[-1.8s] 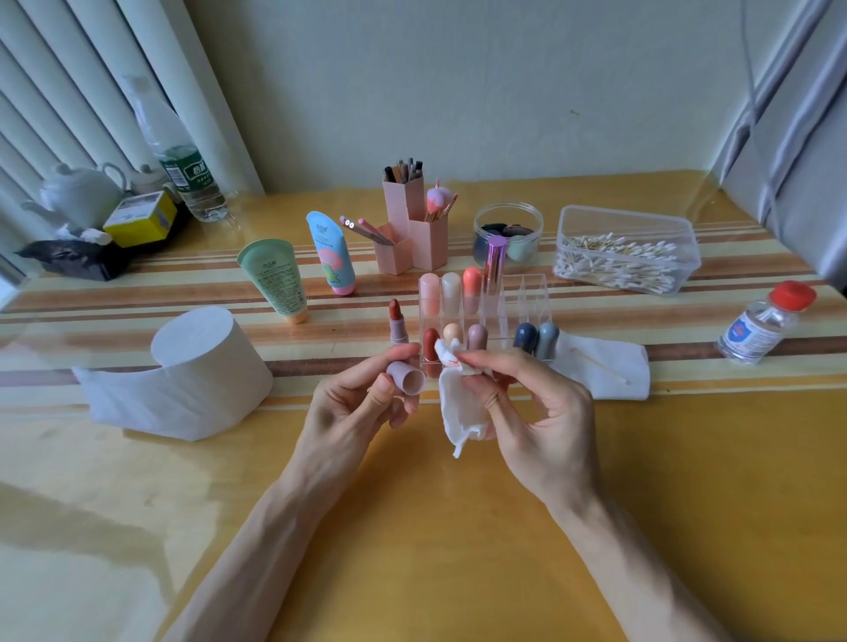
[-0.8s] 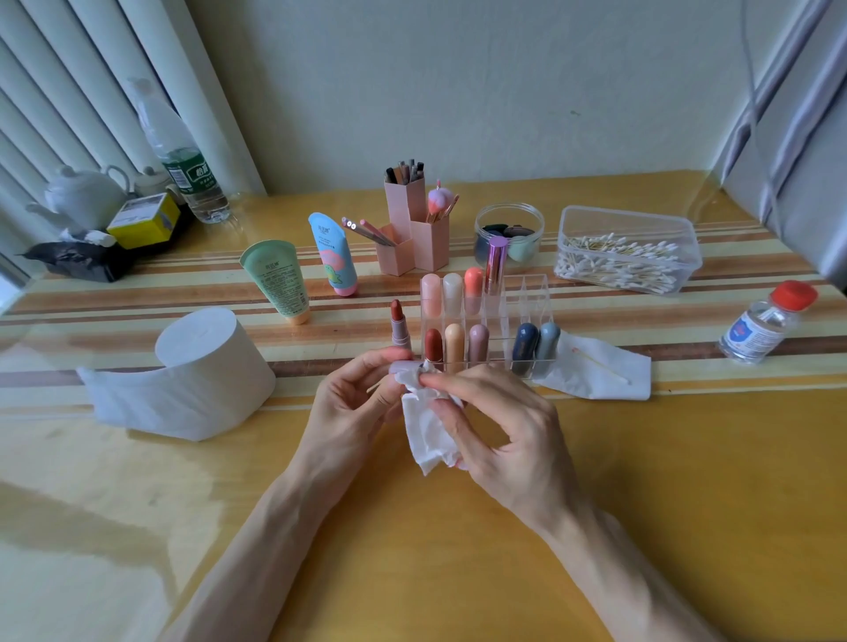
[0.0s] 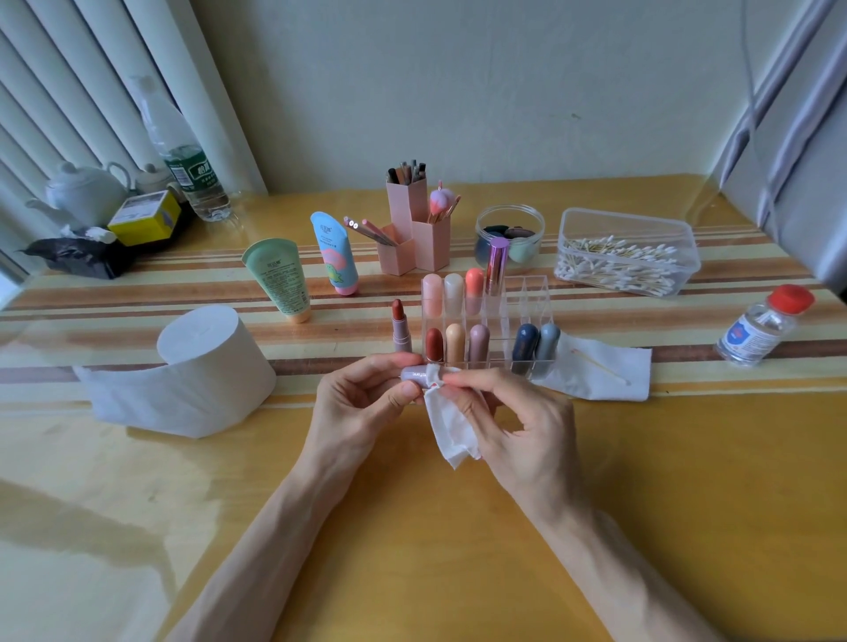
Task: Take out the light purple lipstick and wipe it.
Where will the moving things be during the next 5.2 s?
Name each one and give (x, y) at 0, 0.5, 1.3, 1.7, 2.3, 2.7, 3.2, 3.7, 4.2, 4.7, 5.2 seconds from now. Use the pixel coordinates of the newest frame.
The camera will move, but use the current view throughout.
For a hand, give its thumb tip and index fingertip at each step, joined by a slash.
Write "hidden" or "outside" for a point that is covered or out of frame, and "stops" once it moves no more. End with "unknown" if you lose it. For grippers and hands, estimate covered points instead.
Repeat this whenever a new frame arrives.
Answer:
light purple lipstick cap: (417, 375) (422, 379) (413, 377) (415, 372) (408, 374) (412, 381) (427, 373) (419, 378) (426, 390) (420, 384) (425, 379)
left hand: (412, 390)/(417, 361) (420, 381)/(419, 361) (410, 389)/(410, 362) (413, 385)/(412, 358) (406, 387)/(404, 358) (410, 392)/(410, 364) (414, 368)/(420, 343) (415, 382)/(420, 364) (412, 370)/(432, 382) (422, 387)/(426, 364) (422, 379)/(427, 366)
right hand: (452, 390)/(454, 378) (455, 387)/(445, 375) (449, 396)/(444, 380) (453, 386)/(462, 375) (426, 422)/(436, 380) (439, 403)/(431, 373) (443, 396)/(439, 373) (438, 393)/(425, 372) (452, 397)/(434, 382) (446, 393)/(430, 377) (452, 388)/(430, 386)

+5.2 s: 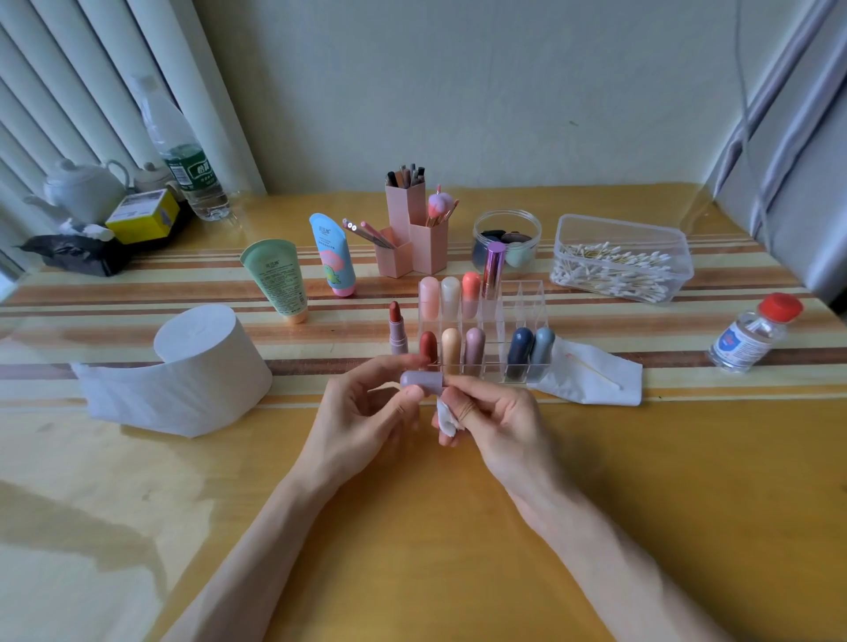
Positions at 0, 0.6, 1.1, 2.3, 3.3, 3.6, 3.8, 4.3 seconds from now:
light purple lipstick tube: (397, 330) (397, 330) (397, 330) (397, 330) (397, 330) (399, 330) (373, 310) (438, 339)
light purple lipstick cap: (421, 381) (424, 394) (401, 372) (363, 373) hidden hidden hidden (352, 372)
crumpled white tissue: (449, 417) (463, 422) (476, 408) (487, 431) stops
wooden cotton swab: (594, 371) (594, 371) (594, 371) hidden (591, 325) (585, 321) (565, 317) (454, 371)
left hand: (418, 381)/(423, 368) (430, 399)/(431, 379) (406, 383)/(400, 364) (373, 381)/(373, 365) (404, 377)/(374, 337) (414, 355)/(398, 344) (394, 331)/(385, 327) (443, 384)/(450, 399)
right hand: (447, 390)/(426, 388) (450, 400)/(436, 410) (469, 384)/(455, 390) (601, 366)/(607, 348) (600, 337)/(603, 334) (594, 336)/(598, 333) (579, 330)/(578, 328) (473, 371)/(473, 369)

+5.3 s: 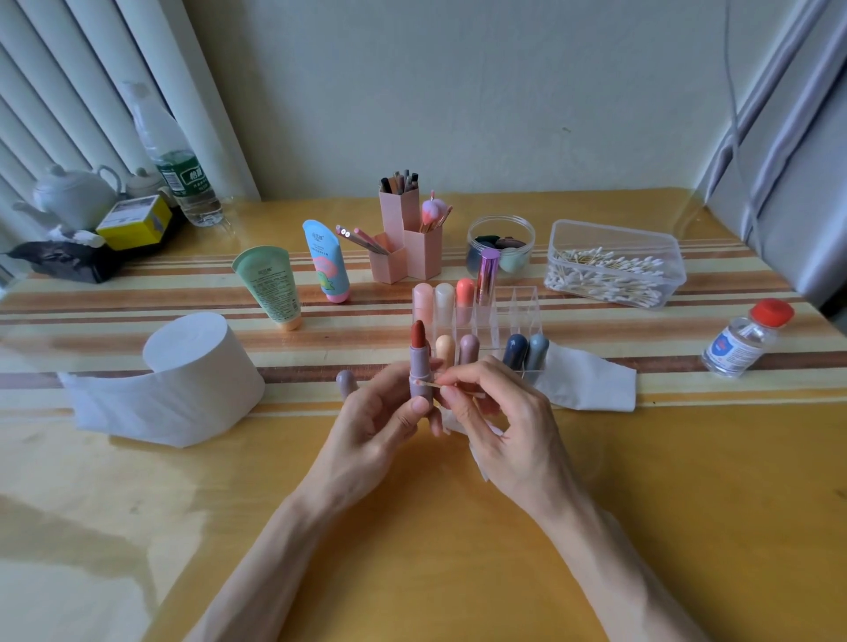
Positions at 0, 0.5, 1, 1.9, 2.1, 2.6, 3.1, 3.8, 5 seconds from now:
left hand: (426, 396)/(439, 373) (417, 392)/(437, 396) (418, 396)/(425, 372) (411, 395)/(422, 387) (424, 391)/(429, 385) (412, 392)/(426, 372) (419, 397)/(430, 379) (422, 401)/(433, 385) (418, 400)/(413, 380)

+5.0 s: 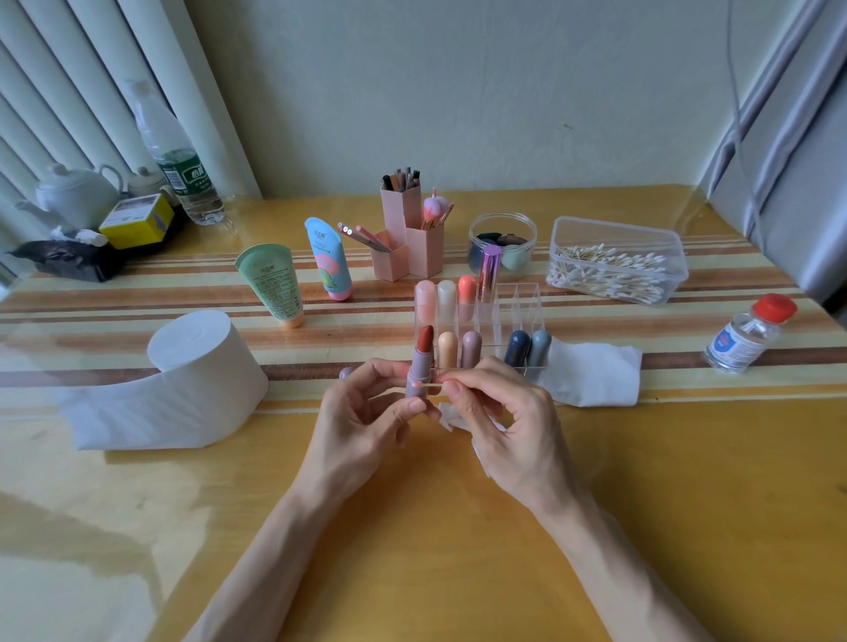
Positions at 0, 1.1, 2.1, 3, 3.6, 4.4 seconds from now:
light purple lipstick tube: (421, 365) (422, 363) (412, 361) (420, 370) (417, 370) (375, 308)
wooden cotton swab: (434, 384) (437, 380) (457, 370) (449, 372) (449, 370) (493, 342)
left hand: (421, 396)/(416, 376) (406, 385)/(428, 369) (410, 384)/(425, 371) (406, 383)/(434, 392) (401, 376)/(431, 394) (392, 327)/(383, 321)
right hand: (454, 385)/(440, 373) (456, 384)/(442, 371) (477, 369)/(465, 366) (473, 372)/(462, 367) (474, 370)/(464, 367) (519, 350)/(510, 347)

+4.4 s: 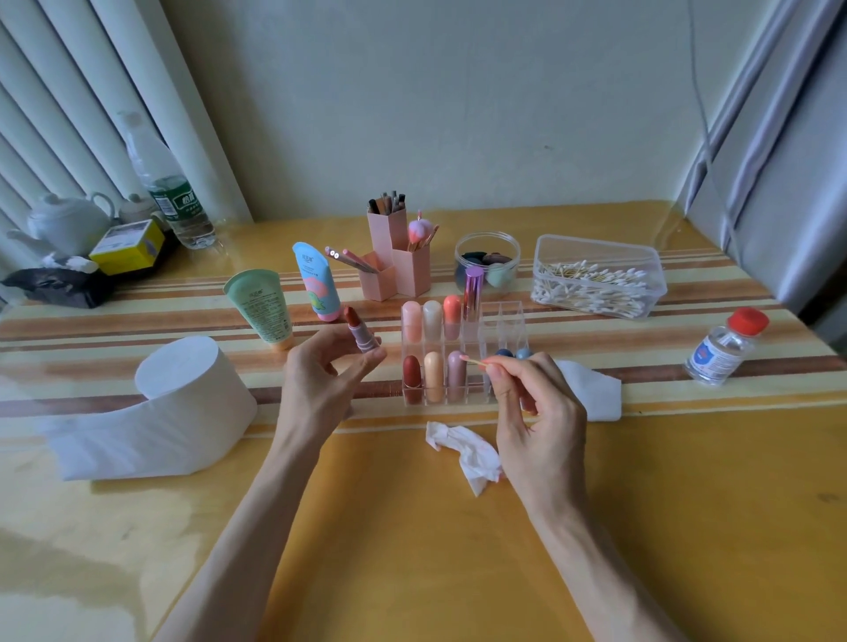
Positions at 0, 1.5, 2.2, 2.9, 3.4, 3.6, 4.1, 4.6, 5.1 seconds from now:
light purple lipstick tube: (360, 331) (378, 355) stops
light purple lipstick cap: hidden hidden (366, 396) (386, 408) (379, 405) (379, 405) (392, 416) (383, 410) (393, 418)
wooden cotton swab: (476, 361) (475, 362) (451, 376) (420, 403) (409, 412) (408, 414) (418, 406) (408, 415) (411, 414)
left hand: (378, 348)/(369, 343) (394, 390)/(367, 340) (357, 396)/(368, 391) (380, 410)/(393, 401) (379, 406)/(385, 393) (378, 415)/(385, 397) (390, 420)/(398, 414) (378, 411)/(390, 406) (394, 423)/(401, 413)
right hand: (502, 369)/(493, 366) (499, 368)/(490, 365) (473, 388)/(469, 376) (454, 395)/(447, 390) (440, 409)/(435, 407) (436, 412)/(432, 414) (443, 400)/(441, 400) (436, 409)/(433, 410) (430, 409)/(427, 402)

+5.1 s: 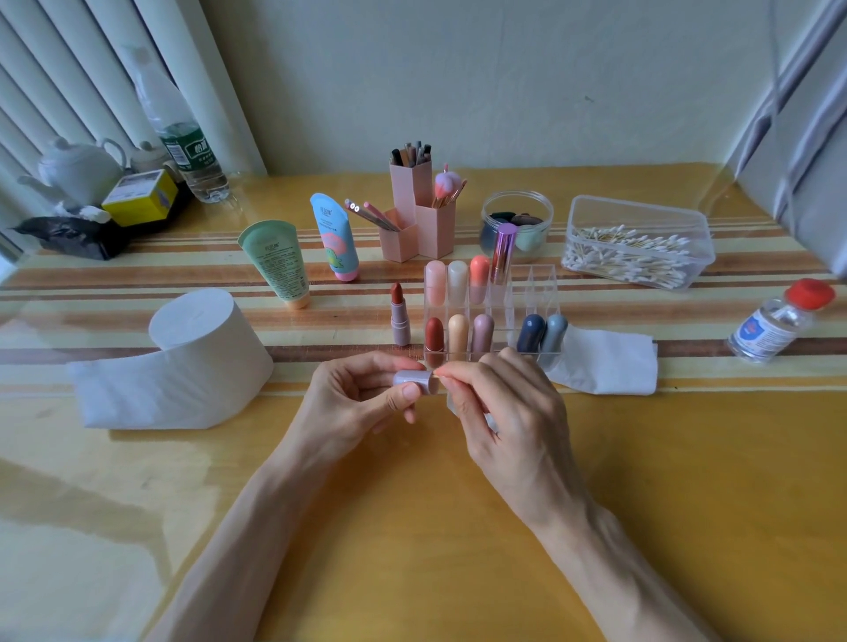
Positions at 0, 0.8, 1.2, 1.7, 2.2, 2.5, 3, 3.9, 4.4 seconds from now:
light purple lipstick tube: (400, 316) (400, 316) (400, 316) (400, 316) (400, 316) (400, 316) (400, 316) (399, 315) (443, 347)
light purple lipstick cap: (414, 381) (408, 375) (396, 359) (416, 355) (428, 370) (415, 374) (385, 371) (344, 330) (376, 356)
wooden cotton swab: (437, 377) (440, 379) (440, 370) (561, 308) (581, 325) (593, 336) (613, 355) stops
left hand: (416, 386)/(423, 377) (411, 389)/(411, 362) (396, 367)/(399, 354) (410, 360)/(431, 355) (434, 383)/(438, 374) (434, 381)/(425, 371) (419, 364)/(406, 357) (393, 305)/(409, 315) (442, 341)/(428, 360)
right hand: (455, 374)/(452, 366) (450, 379)/(455, 382) (464, 373)/(463, 383) (586, 323)/(579, 318) (603, 362)/(610, 354) (614, 344)/(616, 335) (494, 372)/(502, 387) (472, 363)/(468, 353) (453, 373)/(456, 352)

